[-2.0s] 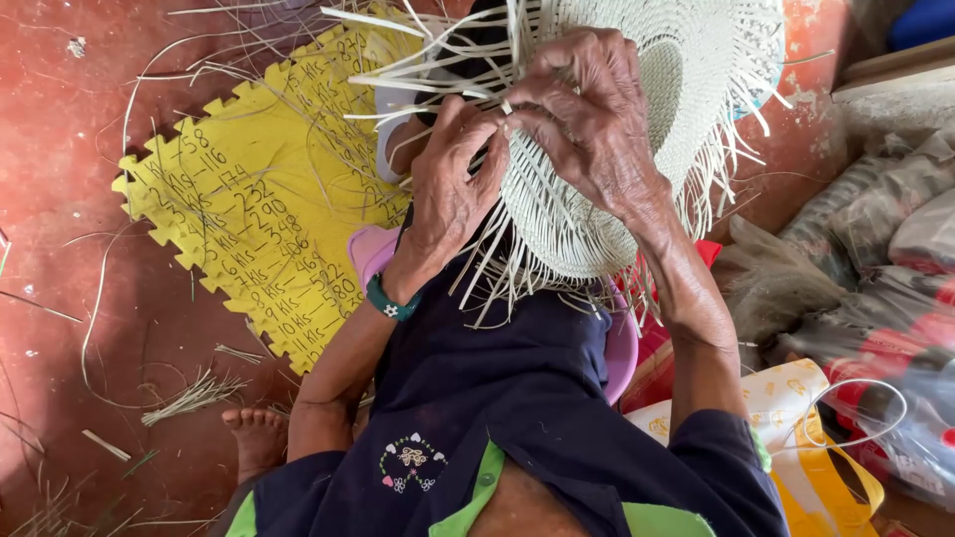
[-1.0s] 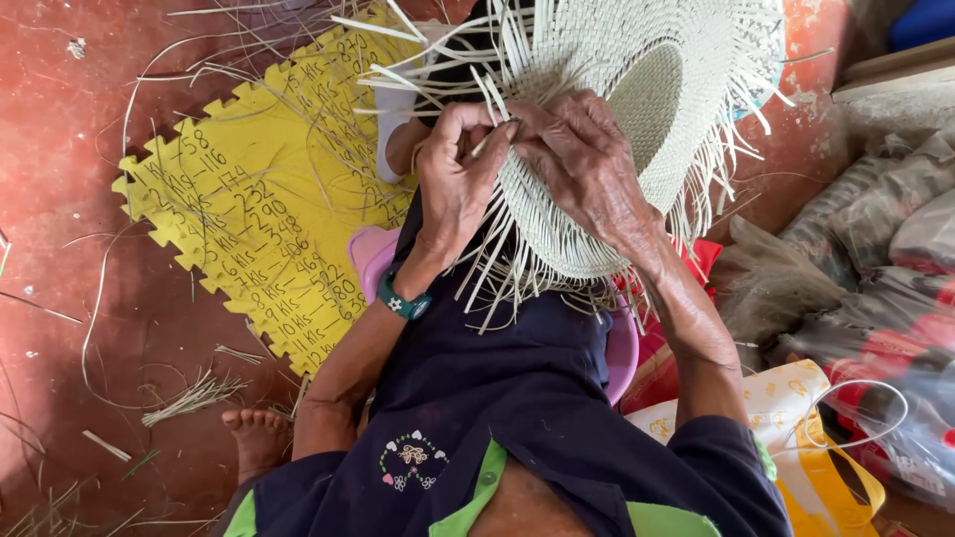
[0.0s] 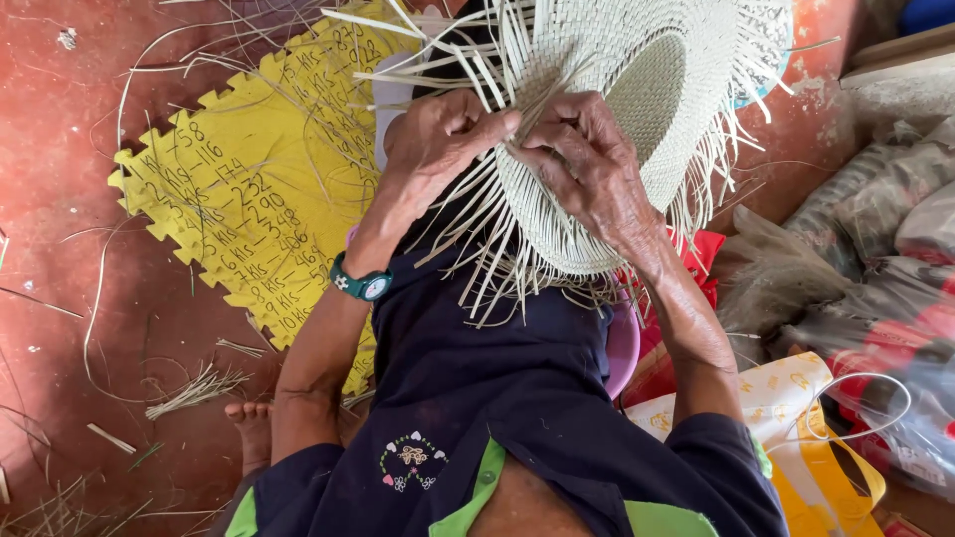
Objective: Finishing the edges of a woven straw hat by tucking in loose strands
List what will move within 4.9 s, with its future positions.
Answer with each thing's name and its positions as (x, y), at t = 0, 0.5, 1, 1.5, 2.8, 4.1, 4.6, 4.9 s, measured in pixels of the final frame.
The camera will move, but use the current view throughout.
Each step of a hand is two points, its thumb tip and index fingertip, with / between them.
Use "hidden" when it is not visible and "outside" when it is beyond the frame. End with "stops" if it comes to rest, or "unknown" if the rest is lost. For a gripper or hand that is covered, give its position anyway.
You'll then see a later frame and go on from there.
left hand: (514, 134)/(476, 144) (496, 144)/(490, 143) (498, 143)/(495, 143) (499, 132)/(492, 139) (502, 131)/(491, 132) (506, 129)/(495, 140) (488, 118)/(495, 122) (508, 133)/(498, 128)
right hand: (516, 157)/(527, 150) (504, 162)/(522, 162) (516, 128)/(521, 121) (566, 93)/(565, 58) (497, 99)/(497, 81) (513, 102)/(505, 87) (518, 134)/(511, 125) (541, 155)/(518, 148)

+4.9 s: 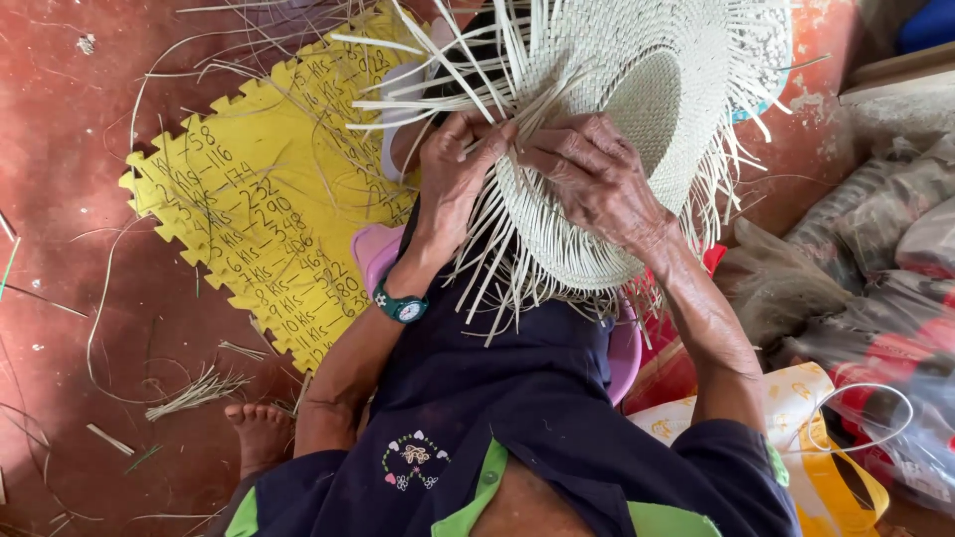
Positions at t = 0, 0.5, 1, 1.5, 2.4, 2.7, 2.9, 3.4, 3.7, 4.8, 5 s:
woven straw hat: (642, 113) (645, 111) (645, 115) (643, 119) (639, 112) (638, 114) (640, 116) (671, 99) (731, 106) (703, 142) (716, 127)
left hand: (514, 138)/(505, 133) (519, 140)/(504, 120) (476, 112)/(509, 118) (492, 149)/(479, 153) (383, 121)/(385, 99) (518, 156)/(494, 180) (522, 146)/(523, 144) (547, 181)/(576, 163) (611, 229)/(647, 193) (521, 85)/(519, 88) (535, 88)/(530, 82)
right hand: (547, 159)/(524, 152) (530, 137)/(516, 117) (508, 172)/(523, 133) (518, 166)/(522, 151) (526, 133)/(524, 133) (524, 151)/(518, 135) (558, 158)/(558, 145) (538, 205)/(564, 182) (577, 201)/(622, 190) (517, 131)/(520, 116) (560, 115)/(546, 98)

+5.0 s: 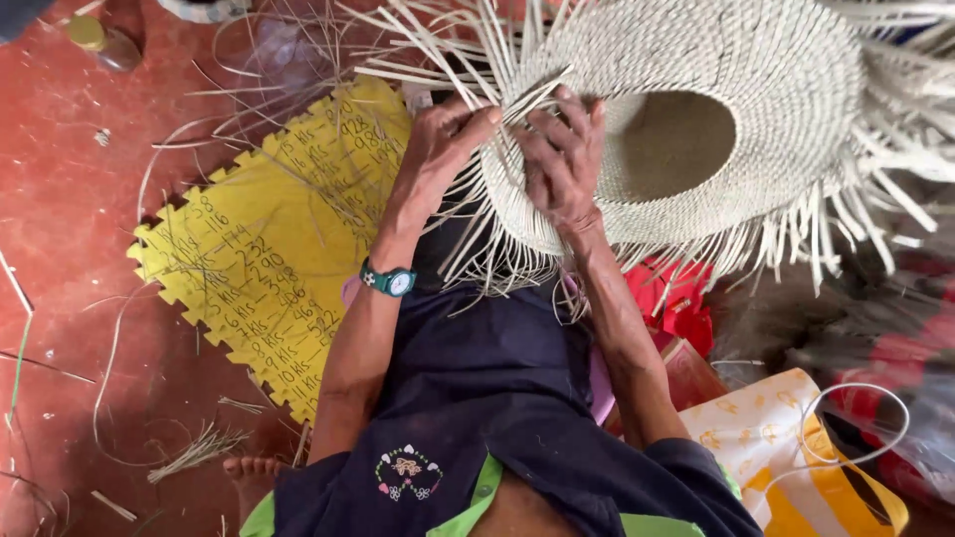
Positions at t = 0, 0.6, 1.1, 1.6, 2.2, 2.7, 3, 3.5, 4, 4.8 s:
left hand: (499, 120)/(496, 115) (492, 127)/(484, 135) (479, 144)/(464, 146) (469, 148)/(466, 150) (483, 141)/(477, 148) (486, 145)/(481, 148) (486, 153)/(480, 159) (482, 152)/(476, 147) (483, 150)/(477, 148) (489, 145)/(476, 152)
right hand: (525, 141)/(510, 128) (504, 149)/(503, 134) (500, 156)/(496, 140) (499, 154)/(497, 143) (596, 148)/(584, 158) (489, 157)/(495, 156) (484, 171)/(514, 174) (492, 163)/(503, 162) (502, 149)/(505, 147) (564, 137)/(567, 131)

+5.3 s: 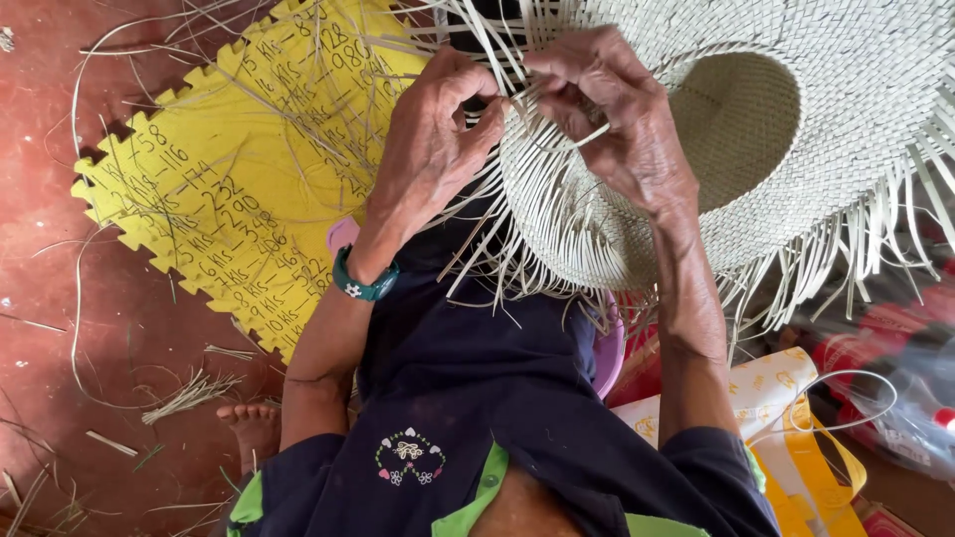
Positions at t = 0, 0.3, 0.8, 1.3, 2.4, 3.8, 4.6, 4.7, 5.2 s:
left hand: (505, 108)/(489, 107) (501, 110)/(497, 106) (504, 114)/(498, 109) (518, 112)/(516, 111) (522, 97)/(512, 108) (522, 93)/(507, 105) (529, 100)/(503, 100) (533, 99)/(509, 85) (522, 100)/(503, 92)
right hand: (542, 95)/(535, 56) (519, 93)/(520, 85) (513, 116)/(503, 80) (537, 109)/(521, 115) (535, 105)/(558, 62) (527, 134)/(540, 142) (523, 106)/(557, 28) (527, 106)/(550, 36) (546, 92)/(556, 47)

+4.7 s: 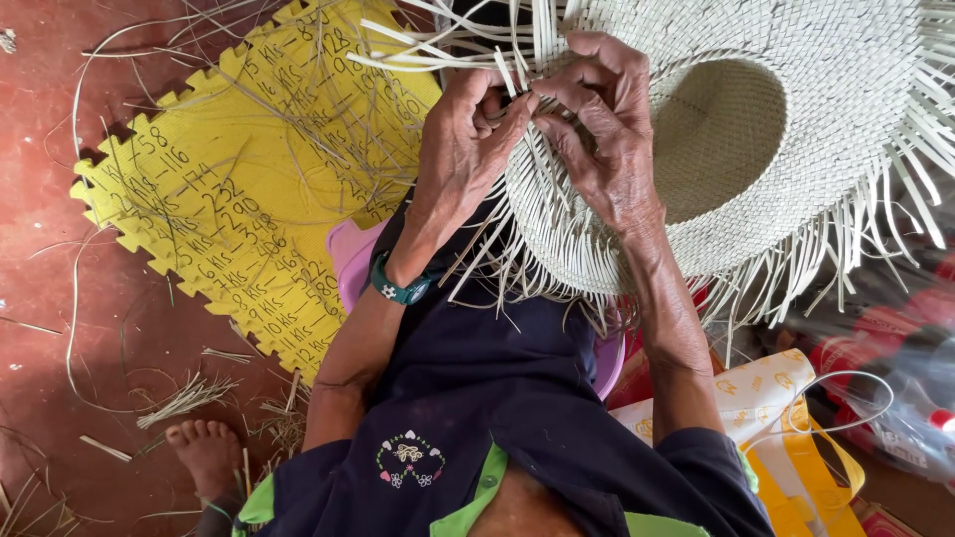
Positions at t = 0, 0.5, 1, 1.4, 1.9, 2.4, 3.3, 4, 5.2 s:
left hand: (536, 107)/(513, 93) (525, 108)/(508, 99) (536, 95)/(513, 104) (526, 92)/(487, 117) (501, 107)/(492, 113) (461, 88)/(449, 69) (410, 131)/(405, 134) (520, 87)/(496, 104) (524, 112)/(504, 124)
right hand: (531, 113)/(555, 46) (550, 100)/(560, 56) (521, 128)/(554, 77) (516, 125)/(531, 79) (511, 123)/(529, 74) (510, 123)/(518, 81) (505, 118)/(518, 72) (510, 121)/(521, 80) (507, 146)/(537, 141)

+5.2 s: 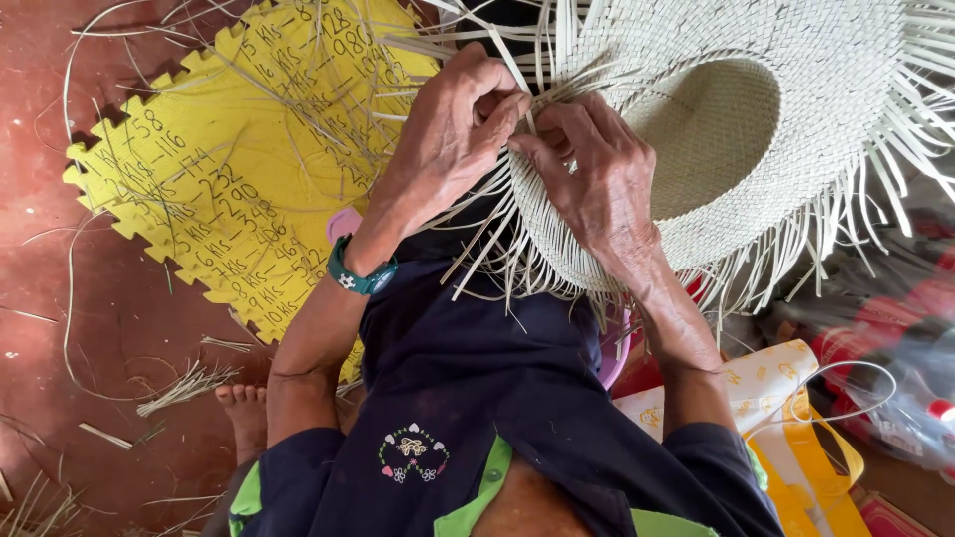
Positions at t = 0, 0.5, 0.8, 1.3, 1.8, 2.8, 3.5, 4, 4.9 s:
left hand: (526, 102)/(506, 115) (517, 101)/(507, 114) (532, 105)/(510, 115) (521, 99)/(503, 111) (527, 94)/(510, 97) (540, 102)/(526, 107) (543, 97)/(534, 100) (542, 97)/(532, 98) (545, 97)/(535, 91)
right hand: (509, 137)/(539, 132) (548, 100)/(544, 90) (539, 94)/(542, 87) (601, 137)/(599, 149) (527, 88)/(529, 73) (547, 55)/(547, 27) (555, 68)/(563, 45) (576, 40)/(574, 35) (548, 79)/(554, 71)

